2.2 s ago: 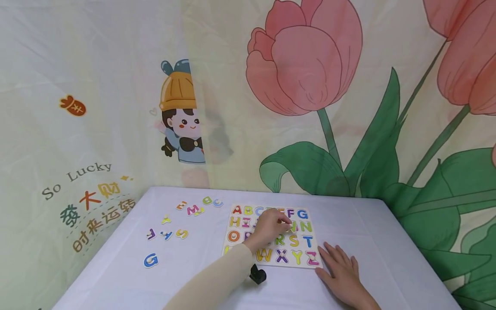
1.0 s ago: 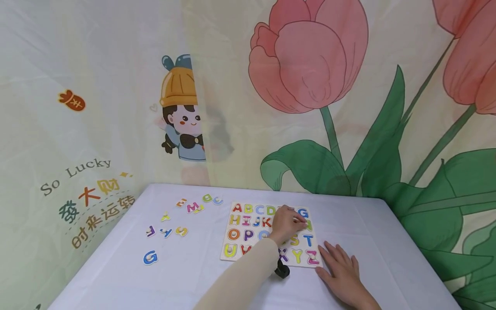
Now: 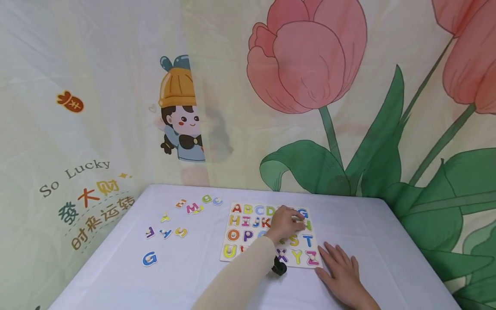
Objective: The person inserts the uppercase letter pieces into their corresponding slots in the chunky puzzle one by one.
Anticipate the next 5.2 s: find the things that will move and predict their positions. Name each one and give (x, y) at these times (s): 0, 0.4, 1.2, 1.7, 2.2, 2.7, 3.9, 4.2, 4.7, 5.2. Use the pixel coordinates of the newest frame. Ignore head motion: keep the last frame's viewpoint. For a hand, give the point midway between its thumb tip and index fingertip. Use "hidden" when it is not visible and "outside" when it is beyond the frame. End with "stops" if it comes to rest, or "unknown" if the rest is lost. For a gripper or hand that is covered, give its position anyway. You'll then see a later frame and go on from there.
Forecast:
light blue letter C piece: (218, 201) (218, 201) (218, 201) (218, 201) (219, 202) (221, 202) (259, 209) stops
left hand: (304, 224) (300, 222) (232, 196) (213, 200) (215, 202) (219, 199) (257, 210) (258, 210) (258, 209) (256, 206)

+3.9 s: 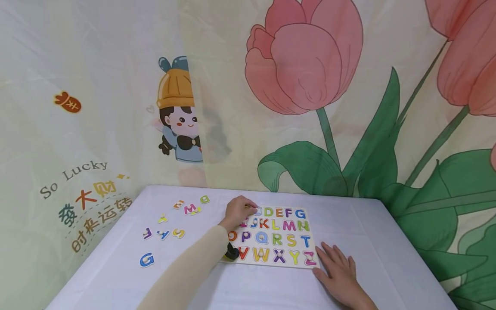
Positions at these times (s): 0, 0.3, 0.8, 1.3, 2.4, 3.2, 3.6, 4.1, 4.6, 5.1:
yellow-green letter L piece: (198, 210) (198, 210) (198, 210) (198, 210) (197, 210) (207, 214) (206, 221) (207, 221) (209, 221) (216, 221)
left hand: (255, 210) (256, 211) (256, 210) (254, 207) (193, 211) (202, 215) (203, 220) (202, 219) (202, 220) (212, 218)

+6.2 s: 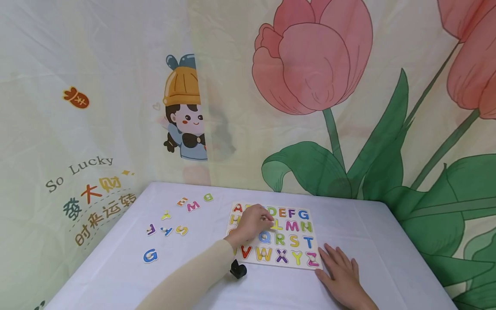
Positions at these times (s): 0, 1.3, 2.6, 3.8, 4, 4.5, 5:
yellow-orange letter S piece: (181, 230) (181, 230) (181, 230) (183, 229) (184, 230) (187, 230) (228, 231)
left hand: (271, 223) (275, 224) (243, 222) (179, 229) (179, 230) (184, 228) (226, 229)

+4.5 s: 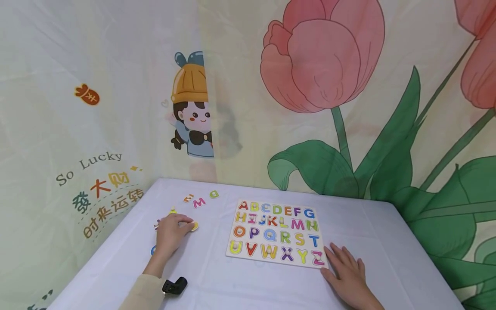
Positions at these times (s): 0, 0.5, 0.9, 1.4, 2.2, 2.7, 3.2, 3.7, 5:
yellow-orange letter S piece: (193, 226) (233, 228) (267, 234) (294, 239) (299, 239) stops
left hand: (190, 224) (231, 226) (266, 233) (293, 240) (299, 239) (300, 239) (300, 239) (300, 239) (231, 232)

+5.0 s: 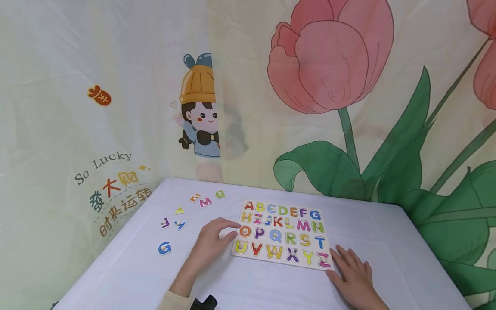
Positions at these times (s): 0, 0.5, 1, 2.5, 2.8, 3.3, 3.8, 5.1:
blue letter G piece: (164, 248) (165, 248) (167, 247) (204, 237) (241, 226) (289, 219) (313, 216) (315, 215)
left hand: (237, 232) (183, 231) (164, 246) (200, 237) (238, 227) (288, 219) (309, 216) (313, 214)

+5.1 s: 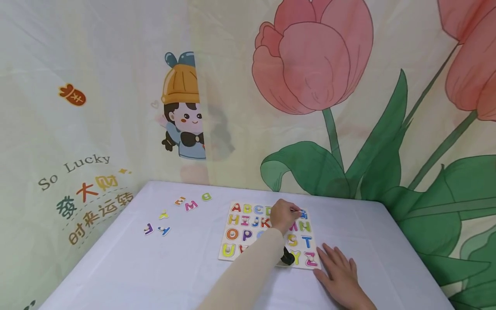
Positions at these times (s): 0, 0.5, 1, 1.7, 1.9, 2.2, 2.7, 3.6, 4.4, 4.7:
left hand: (300, 213) (301, 214) (300, 214) (295, 211) (294, 210) (287, 204) (235, 191) (202, 196) (204, 197) (204, 200)

